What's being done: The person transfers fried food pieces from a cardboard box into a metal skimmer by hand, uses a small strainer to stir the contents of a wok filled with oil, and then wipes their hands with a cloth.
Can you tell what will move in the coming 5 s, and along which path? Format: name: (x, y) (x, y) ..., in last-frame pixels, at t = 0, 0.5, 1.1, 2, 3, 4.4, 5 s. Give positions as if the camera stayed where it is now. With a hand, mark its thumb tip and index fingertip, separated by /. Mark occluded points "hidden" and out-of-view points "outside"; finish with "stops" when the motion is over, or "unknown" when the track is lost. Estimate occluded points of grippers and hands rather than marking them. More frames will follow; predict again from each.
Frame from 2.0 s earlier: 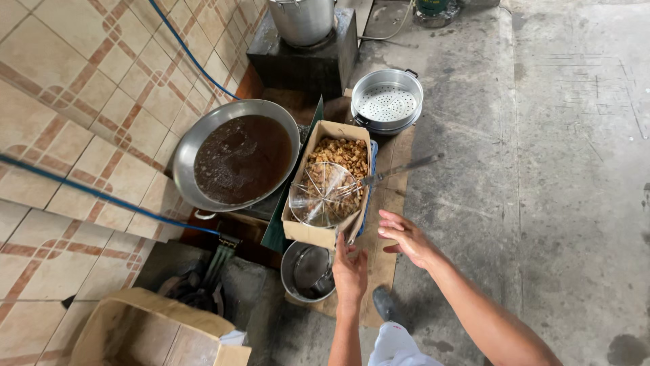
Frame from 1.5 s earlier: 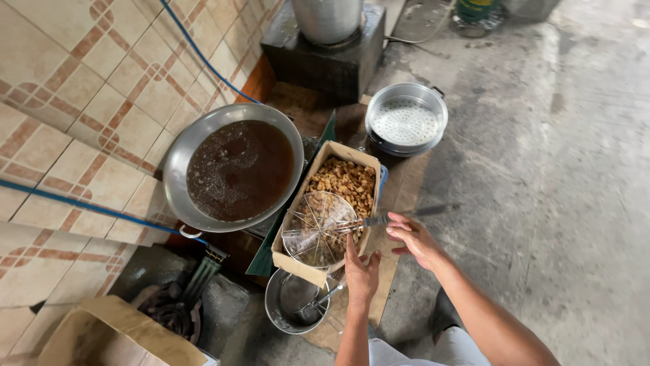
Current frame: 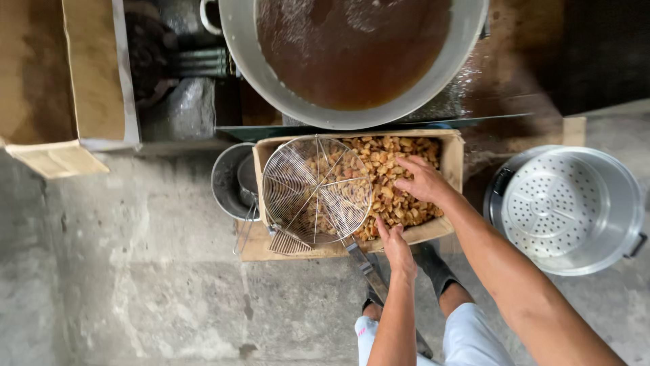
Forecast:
handful of fried food pieces: hidden hidden (400, 203) (370, 199) (314, 200) stops
handful of fried food pieces: hidden hidden hidden hidden hidden (402, 204) (358, 210)
left hand: (399, 229)/(378, 218) (385, 216)/(366, 225) (373, 210)/(368, 214) (347, 212)/(345, 203) (377, 232)/(372, 230) (388, 213)/(384, 215) (353, 224)/(354, 214)
right hand: (396, 184)/(399, 158) (378, 181)/(381, 158) (395, 187)/(399, 170) (365, 185)/(353, 179) (375, 195)/(369, 178) (404, 194)/(404, 183) (362, 201)/(356, 188)

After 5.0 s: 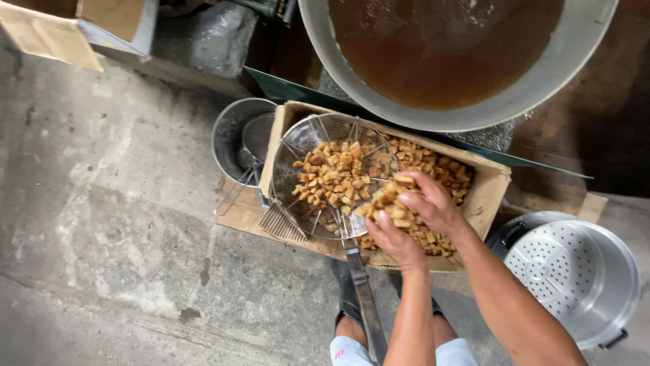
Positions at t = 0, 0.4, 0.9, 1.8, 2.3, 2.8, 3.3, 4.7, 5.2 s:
handful of fried food pieces: (392, 203) (344, 180) hidden hidden hidden hidden hidden hidden hidden
handful of fried food pieces: hidden hidden hidden hidden (412, 211) (391, 195) (346, 185) hidden hidden
left hand: (382, 216)/(380, 207) (331, 188)/(322, 187) (324, 212)/(330, 218) (388, 217)/(376, 217) (403, 215)/(395, 209) (380, 201)/(368, 188) (324, 214)/(311, 200) (368, 217)/(361, 221) (371, 219)/(373, 221)
right hand: (407, 193)/(398, 178) (354, 169)/(345, 156) (412, 179)/(414, 163) (408, 208)/(424, 188) (418, 210)/(414, 198) (400, 186)/(393, 170) (398, 166)/(397, 153) (399, 192)/(412, 171) (406, 191)/(410, 182)

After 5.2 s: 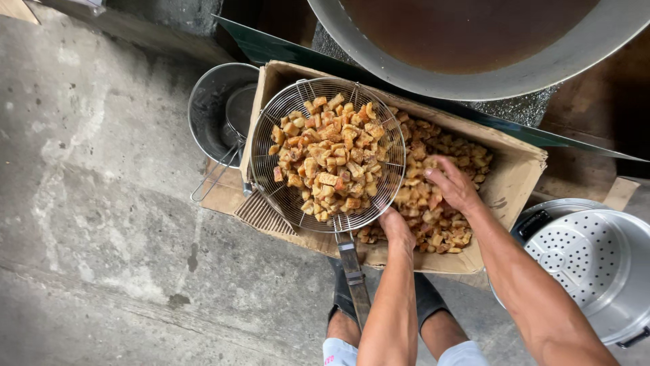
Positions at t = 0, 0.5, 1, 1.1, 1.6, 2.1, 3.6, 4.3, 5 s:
handful of fried food pieces: (419, 198) (437, 198) (356, 163) (326, 145) hidden hidden hidden hidden hidden
handful of fried food pieces: hidden hidden hidden hidden hidden hidden (423, 204) (367, 159) (311, 142)
left hand: (382, 203)/(384, 205) (419, 197)/(406, 191) (321, 165)/(321, 159) (294, 153)/(297, 151) (269, 179)/(266, 171) (396, 226)/(386, 220) (406, 197)/(404, 193) (362, 164)/(345, 155) (275, 159)/(263, 146)
right hand: (428, 171)/(431, 159) (452, 192)/(445, 178) (360, 145)/(360, 130) (325, 130)/(333, 114) (346, 117)/(338, 101) (437, 181)/(461, 159) (420, 197)/(429, 185) (373, 157)/(366, 140) (333, 107)/(326, 101)

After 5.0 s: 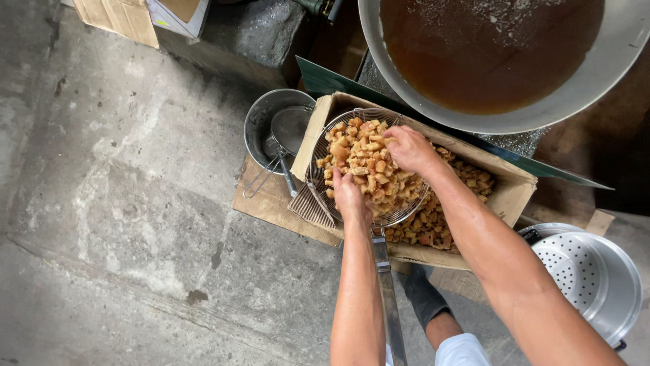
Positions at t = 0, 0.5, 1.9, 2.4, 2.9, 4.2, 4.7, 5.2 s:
small fine-mesh metal strainer: (289, 128) (289, 128) (286, 113) (306, 119) (303, 124) outside (626, 30) (578, 37)
left hand: (349, 176)/(334, 167) (354, 171)/(329, 158) (233, 159)/(221, 124) (257, 159)/(256, 140) (243, 153)/(246, 140) (330, 76)/(342, 48) (446, 60)/(479, 24) (437, 14)/outside
right hand: (393, 143)/(385, 137) (392, 150)/(392, 140) (263, 151)/(276, 142) (276, 162)/(275, 165) (268, 162)/(272, 158) (314, 119)/(356, 103) (517, 129)/(551, 127) (522, 128)/(548, 120)

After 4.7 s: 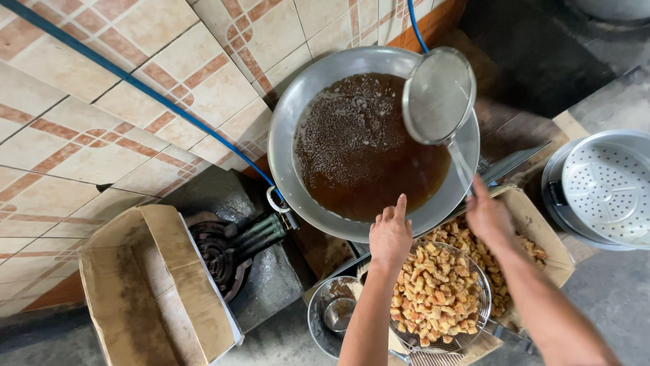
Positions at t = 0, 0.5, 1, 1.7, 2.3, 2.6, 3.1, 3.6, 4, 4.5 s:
small fine-mesh metal strainer: (439, 97) (416, 101) (358, 138) (323, 154) (402, 72) (421, 66) (368, 89) (324, 123) (322, 155) (339, 172)
left hand: (408, 222)/(400, 194) (381, 213)/(371, 188) (355, 224)/(344, 202) (349, 228)/(337, 204) (360, 210)/(348, 187) (365, 205)/(355, 181) (359, 193)/(349, 169) (351, 207)/(340, 182) (359, 214)/(348, 189) (375, 227)/(364, 201)
right hand: (471, 201)/(480, 179) (465, 181)/(468, 161) (409, 215)/(405, 195) (384, 237)/(383, 215) (459, 173)/(462, 152) (475, 147)/(477, 128) (421, 153)/(420, 136) (392, 184)/(388, 165) (404, 214)/(397, 195) (439, 239)/(429, 217)

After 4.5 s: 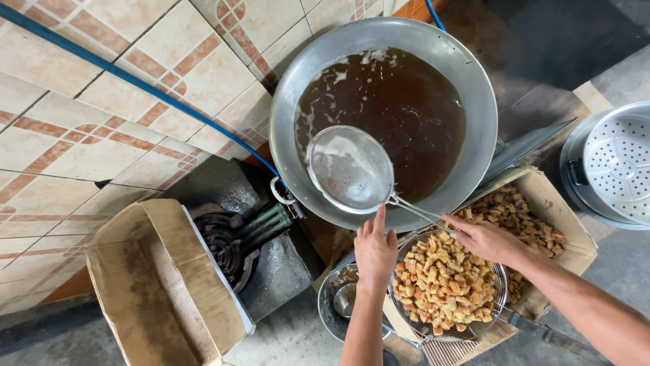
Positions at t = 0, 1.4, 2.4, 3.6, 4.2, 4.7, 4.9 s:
small fine-mesh metal strainer: (350, 169) (408, 145) (325, 134) (426, 84) (355, 138) (340, 163) (333, 159)
left hand: (392, 231)/(379, 204) (411, 229)/(400, 202) (380, 223)/(366, 198) (455, 195)/(443, 165) (399, 233)/(385, 203) (378, 258)/(356, 233) (374, 252)/(349, 226)
right hand: (458, 238)/(446, 215) (469, 235)/(464, 210) (382, 226)/(381, 206) (479, 164)/(478, 150) (404, 217)/(406, 199) (386, 248)/(390, 229) (384, 252)/(389, 231)

